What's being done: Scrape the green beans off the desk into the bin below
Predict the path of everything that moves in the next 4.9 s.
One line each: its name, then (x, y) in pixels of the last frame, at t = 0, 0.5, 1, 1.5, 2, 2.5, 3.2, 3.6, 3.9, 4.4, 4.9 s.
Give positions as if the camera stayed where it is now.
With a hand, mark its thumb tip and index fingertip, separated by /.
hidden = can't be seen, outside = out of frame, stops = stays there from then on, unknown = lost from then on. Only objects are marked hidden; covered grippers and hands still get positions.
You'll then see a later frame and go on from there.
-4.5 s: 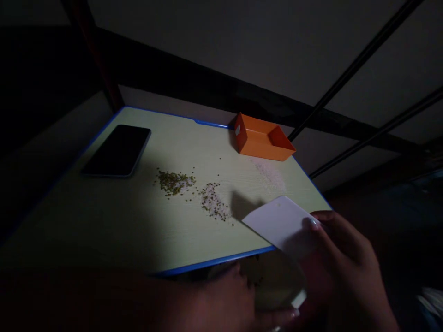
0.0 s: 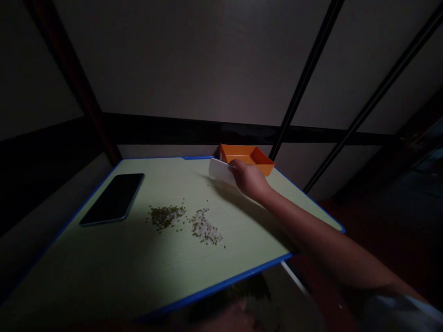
white plastic scraper: (221, 172) (213, 185) (222, 179) (211, 193) (216, 200) (225, 205) (231, 221) (225, 216) (227, 202) (230, 208) (231, 208)
white plastic bin: (264, 306) (262, 306) (264, 315) (265, 316) (267, 318) (267, 318) (268, 318) (267, 319) (268, 318) hidden hidden
right hand: (232, 170)/(229, 168) (226, 183)/(223, 186) (232, 174)/(230, 178) (224, 189)/(219, 191) (227, 192)/(226, 196) (235, 193)/(232, 196) (236, 202)/(235, 205) (228, 200)/(232, 202) (231, 189)/(236, 192) (232, 193)/(237, 195) (234, 194)/(238, 196)

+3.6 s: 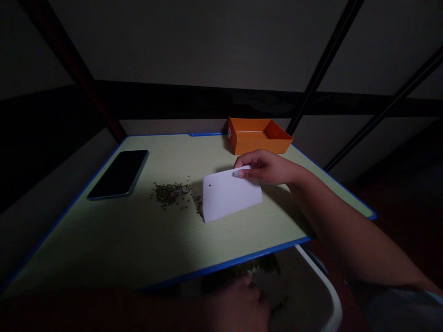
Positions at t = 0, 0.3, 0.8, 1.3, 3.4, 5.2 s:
white plastic scraper: (231, 194) (233, 179) (236, 185) (238, 186) (275, 180) (259, 192)
pile of green beans mixed with rice: (200, 207) (211, 208) (209, 210) (210, 212) (215, 209) (215, 209)
right hand: (235, 177)/(239, 180) (239, 164)/(244, 168) (240, 169)/(245, 172) (242, 170)/(246, 172) (279, 163)/(282, 167) (266, 177)/(274, 180)

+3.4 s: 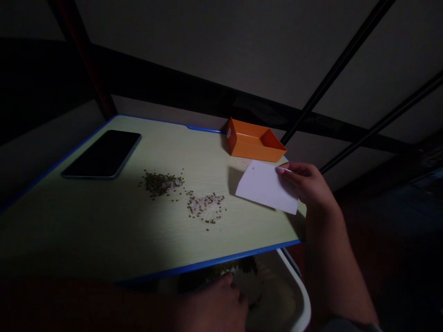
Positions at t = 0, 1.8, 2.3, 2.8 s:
white plastic scraper: (267, 186) (251, 195) (259, 179) (258, 186)
right hand: (274, 170)/(275, 175) (261, 182)/(266, 186) (274, 171)/(278, 175) (271, 173)/(277, 178)

